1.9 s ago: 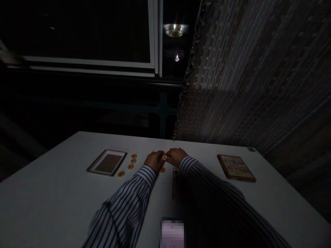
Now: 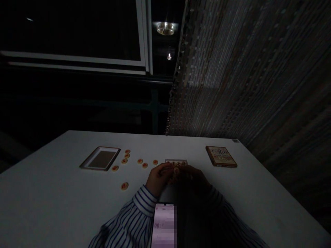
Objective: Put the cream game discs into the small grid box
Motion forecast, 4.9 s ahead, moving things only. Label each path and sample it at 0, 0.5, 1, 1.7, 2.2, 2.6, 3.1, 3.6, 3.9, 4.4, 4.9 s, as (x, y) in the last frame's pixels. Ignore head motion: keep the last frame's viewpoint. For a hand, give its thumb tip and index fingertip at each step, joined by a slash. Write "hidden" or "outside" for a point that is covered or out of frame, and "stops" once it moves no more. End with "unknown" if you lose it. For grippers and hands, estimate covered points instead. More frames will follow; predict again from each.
left hand: (174, 171)/(173, 166) (175, 172)/(174, 168) (175, 173)/(174, 169) (174, 174)/(174, 171) stops

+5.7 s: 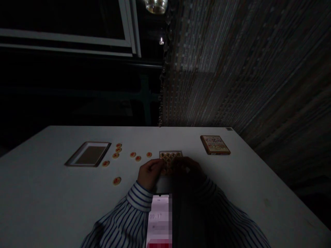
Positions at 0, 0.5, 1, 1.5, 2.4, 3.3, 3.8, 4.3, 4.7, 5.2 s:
cream game disc with red character: (174, 164) (183, 161) (182, 162) (181, 164) stops
right hand: (177, 167)/(173, 164) (184, 164)/(181, 156) (186, 164)/(183, 158) (184, 164)/(182, 162) (182, 164)/(182, 163) (183, 164)/(182, 164) (183, 166)/(181, 165) (184, 167)/(181, 164) (184, 165)/(181, 163) (188, 161)/(185, 160)

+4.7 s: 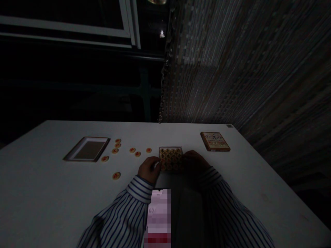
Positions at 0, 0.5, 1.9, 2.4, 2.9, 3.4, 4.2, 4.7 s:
cream game disc with red character: (118, 141) (118, 141) (118, 141) (116, 140) (121, 139) (120, 136) (121, 135) (134, 144)
left hand: (160, 163)/(161, 160) (159, 162)/(160, 160) (111, 146)/(109, 141) (118, 140)/(117, 138) (122, 139)/(120, 140) (120, 137)/(120, 135) (122, 134)/(120, 130) (136, 144)/(133, 139)
right hand: (183, 161)/(181, 158) (188, 157)/(185, 156) (147, 135)/(145, 133) (132, 136)/(128, 136) (134, 137)/(131, 137) (136, 136)/(132, 135) (143, 134)/(139, 133) (152, 141)/(149, 139)

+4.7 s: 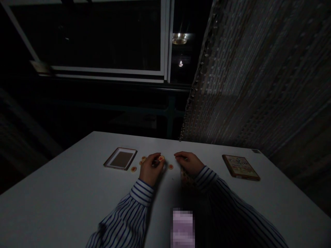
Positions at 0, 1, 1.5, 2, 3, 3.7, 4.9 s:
cream game disc with red character: (161, 159) (175, 171) (178, 174) stops
left hand: (164, 160)/(161, 154) (177, 174)/(176, 167) (179, 177)/(178, 170) (179, 178)/(178, 171) (180, 176)/(177, 173) stops
right hand: (177, 158)/(173, 156) (186, 168)/(183, 166) (183, 172)/(182, 174) stops

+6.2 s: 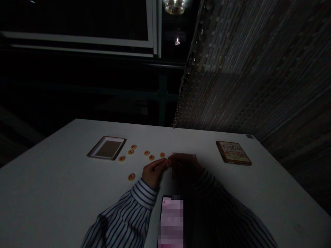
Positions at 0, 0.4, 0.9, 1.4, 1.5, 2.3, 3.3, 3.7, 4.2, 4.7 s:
cream game disc with red character: (169, 162) (168, 162) (168, 162) (170, 161) (171, 160) (189, 156) (196, 157) (194, 159) stops
left hand: (167, 163)/(167, 160) (166, 163)/(167, 160) (166, 163)/(166, 159) (166, 162)/(167, 159) (166, 162)/(168, 159) (172, 157)/(173, 157) (173, 162)/(174, 160) stops
right hand: (170, 163)/(168, 162) (168, 164)/(167, 162) (168, 164)/(168, 163) (170, 164)/(169, 160) (171, 162)/(170, 160) (191, 160)/(189, 154) (197, 159)/(196, 156) (196, 162)/(194, 160) stops

